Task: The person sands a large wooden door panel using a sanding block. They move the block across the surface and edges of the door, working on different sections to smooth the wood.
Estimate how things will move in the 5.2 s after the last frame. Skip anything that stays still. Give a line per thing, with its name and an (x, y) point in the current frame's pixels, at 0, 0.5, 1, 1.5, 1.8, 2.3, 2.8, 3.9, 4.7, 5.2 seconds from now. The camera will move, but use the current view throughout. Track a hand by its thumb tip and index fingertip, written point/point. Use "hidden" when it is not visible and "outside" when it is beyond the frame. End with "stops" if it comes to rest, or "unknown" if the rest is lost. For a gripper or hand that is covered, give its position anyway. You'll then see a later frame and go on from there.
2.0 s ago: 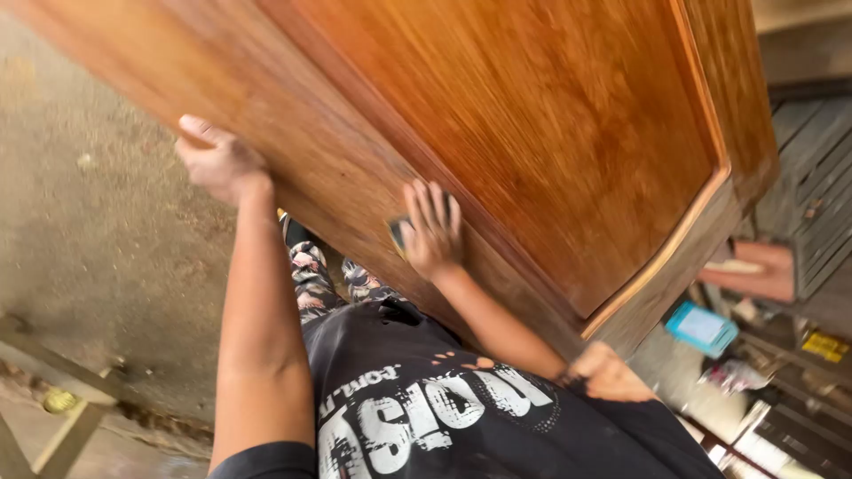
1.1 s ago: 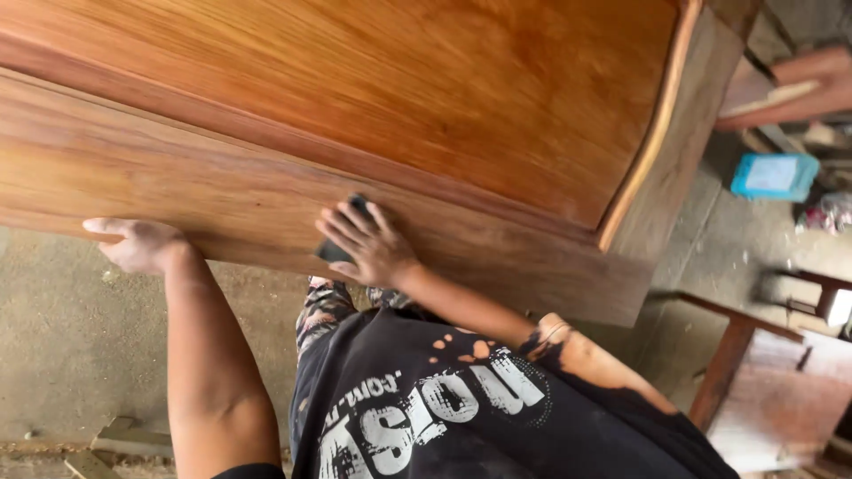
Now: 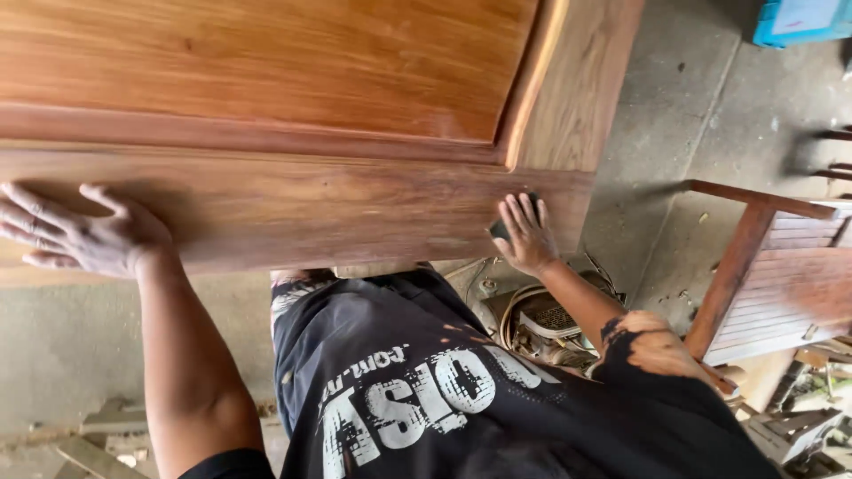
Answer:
dark gray and yellow sanding block: (515, 218) (280, 213) (84, 211) (344, 228) (227, 208) (379, 228) (133, 212) (276, 231) (196, 219) (46, 191)
left hand: (72, 184)/(3, 192) (69, 201)/outside (19, 240)/outside outside outside outside outside (30, 267)/(76, 237) outside/(33, 252) (102, 177)/(2, 173)
right hand: (495, 238)/(500, 202) (272, 250)/(246, 206) (93, 245)/(23, 209) (337, 262)/(316, 224) (231, 244)/(192, 204) (379, 259)/(361, 224) (142, 249)/(90, 207) (286, 264)/(245, 235) (203, 255)/(157, 222) (96, 147)/(59, 105)

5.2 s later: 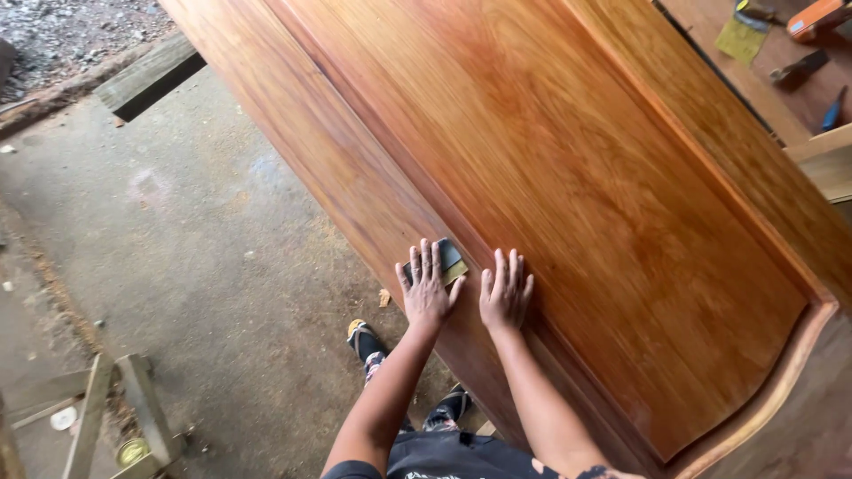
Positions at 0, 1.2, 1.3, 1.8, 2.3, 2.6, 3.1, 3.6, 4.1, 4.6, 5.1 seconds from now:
dark gray and yellow sanding block: (438, 263) (380, 160) (390, 193) (339, 161) (372, 197) (395, 222) (345, 162) (391, 233) (418, 297) (353, 180) (399, 264)
left hand: (465, 280)/(436, 245) (395, 168)/(377, 142) (403, 202)/(400, 176) (352, 173)/(341, 145) (403, 212)/(376, 180) (435, 244)/(403, 206) (389, 174)/(347, 147) (352, 270)/(352, 256) (328, 309)/(332, 307) (301, 297)/(304, 296) (319, 197)/(333, 213)
right hand: (486, 271)/(497, 249) (483, 279)/(489, 257) (483, 278)/(490, 257) (482, 278)/(488, 258) (484, 278)/(490, 258) (484, 280)/(490, 260) (483, 281)/(488, 260) (374, 275)/(376, 238) (403, 335)/(404, 295) (330, 206)/(342, 176) (382, 285)/(386, 257)

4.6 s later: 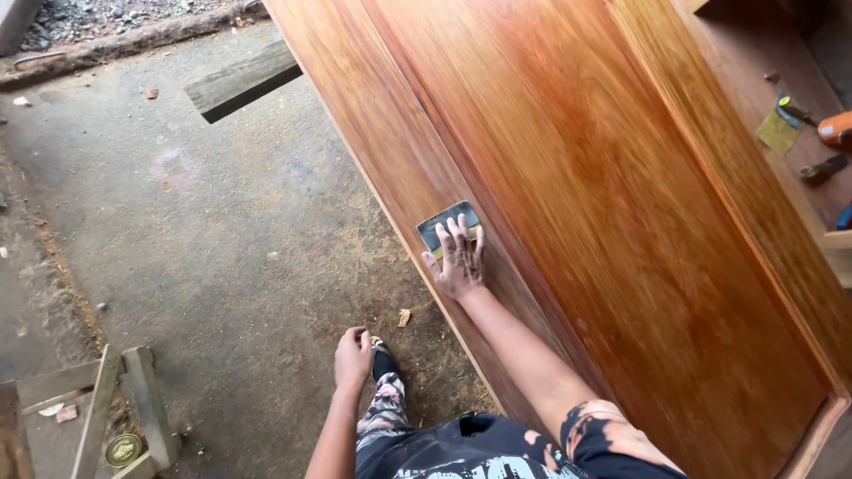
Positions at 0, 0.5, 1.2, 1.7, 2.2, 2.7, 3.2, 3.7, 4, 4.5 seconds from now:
dark gray and yellow sanding block: (450, 230) (492, 325) (522, 350) (525, 350) (434, 169) (498, 314) (423, 178) (433, 225) (377, 138) (463, 276)
left hand: (366, 331)/(365, 329) (411, 240)/(414, 253) (413, 241)/(416, 255) (412, 243)/(410, 251) (409, 243)/(416, 246) (383, 223)/(404, 221) (371, 236)/(404, 238) (362, 240)/(403, 244) (368, 209)/(383, 227) (365, 211)/(384, 220)
right hand: (424, 253)/(437, 223) (471, 343)/(479, 316) (503, 372)/(507, 339) (503, 369)/(511, 333) (414, 189)/(423, 152) (478, 338)/(490, 300) (400, 198)/(411, 162) (410, 249)/(417, 212) (356, 140)/(370, 113) (446, 290)/(457, 256)

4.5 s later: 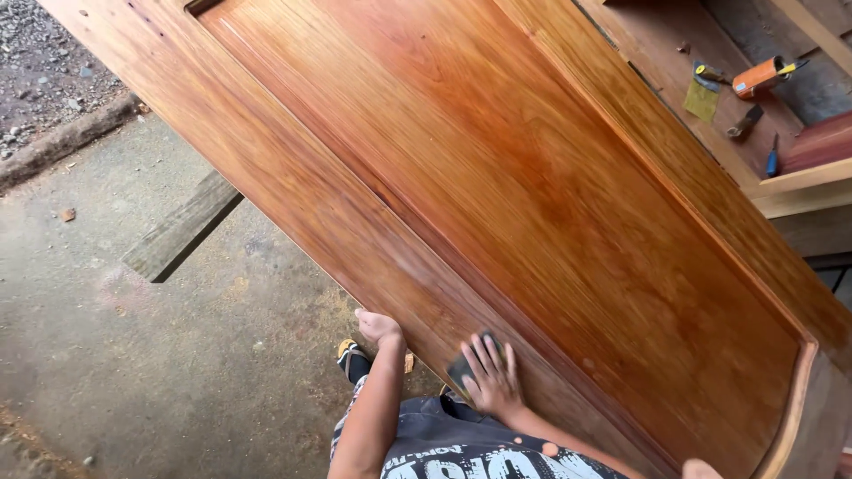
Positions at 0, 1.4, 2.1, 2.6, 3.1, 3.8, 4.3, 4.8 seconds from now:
dark gray and yellow sanding block: (475, 363) (297, 147) (275, 181) (441, 327) (334, 211) (349, 230) (368, 237) (507, 376)
left hand: (355, 311)/(374, 309) (310, 298)/(313, 303) (260, 314)/(265, 318) (316, 312)/(317, 313) (274, 218)/(287, 223) (285, 228)/(289, 228) (278, 225)/(274, 228) (416, 267)/(408, 233)
right hand: (462, 379)/(465, 345) (285, 166)/(288, 127) (257, 199)/(258, 162) (429, 350)/(427, 315) (318, 231)/(316, 197) (334, 250)/(333, 214) (349, 254)/(351, 223) (485, 390)/(496, 359)

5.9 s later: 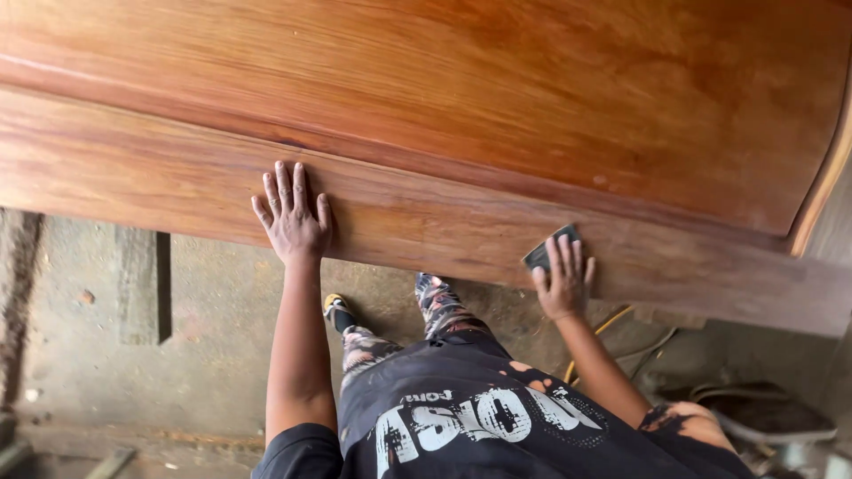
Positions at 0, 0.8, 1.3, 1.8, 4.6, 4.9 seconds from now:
dark gray and yellow sanding block: (554, 253) (550, 278) (536, 255) (420, 232) (483, 264) (346, 227)
left hand: (323, 197)/(296, 165) (316, 199)/(294, 165) (315, 205)/(290, 175) (285, 173)/(268, 149) (377, 230)/(386, 226) (420, 240)/(421, 237)
right hand: (536, 269)/(548, 238) (518, 275)/(539, 264) (491, 267)/(514, 245) (394, 244)/(395, 236) (447, 268)/(467, 255) (312, 255)/(320, 229)

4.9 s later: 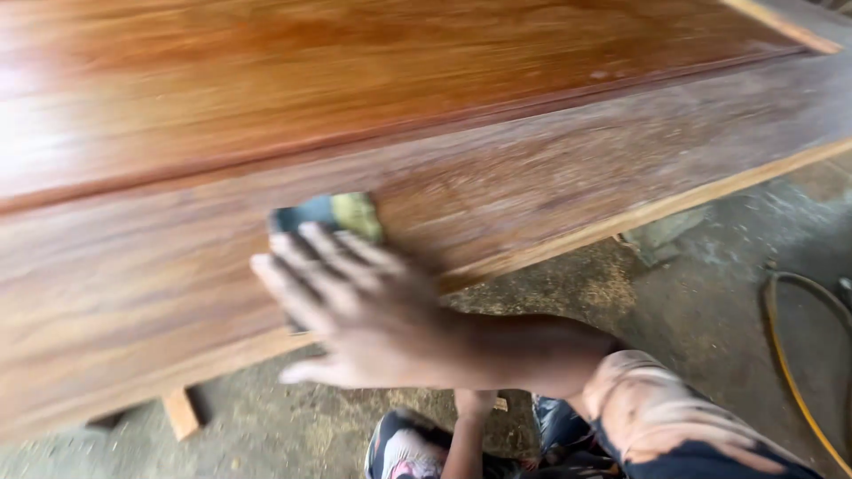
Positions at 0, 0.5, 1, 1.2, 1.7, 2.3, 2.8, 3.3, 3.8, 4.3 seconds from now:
dark gray and yellow sanding block: (326, 243) (472, 226) (579, 158) (543, 161) (514, 228) outside (356, 243) (40, 265) outside outside
left hand: (475, 357)/(474, 357) (473, 369)/(470, 371) (448, 457)/(451, 461) outside outside outside (344, 221)/(277, 181) (49, 254)/outside (1, 277)/outside outside
right hand: (292, 371)/(271, 253) (451, 358)/(422, 227) (575, 191)/(537, 156) (530, 207)/(495, 155) (511, 265)/(466, 202) outside (309, 164)/(292, 125) (303, 166)/(288, 125) (268, 164)/(242, 152) (19, 227)/outside

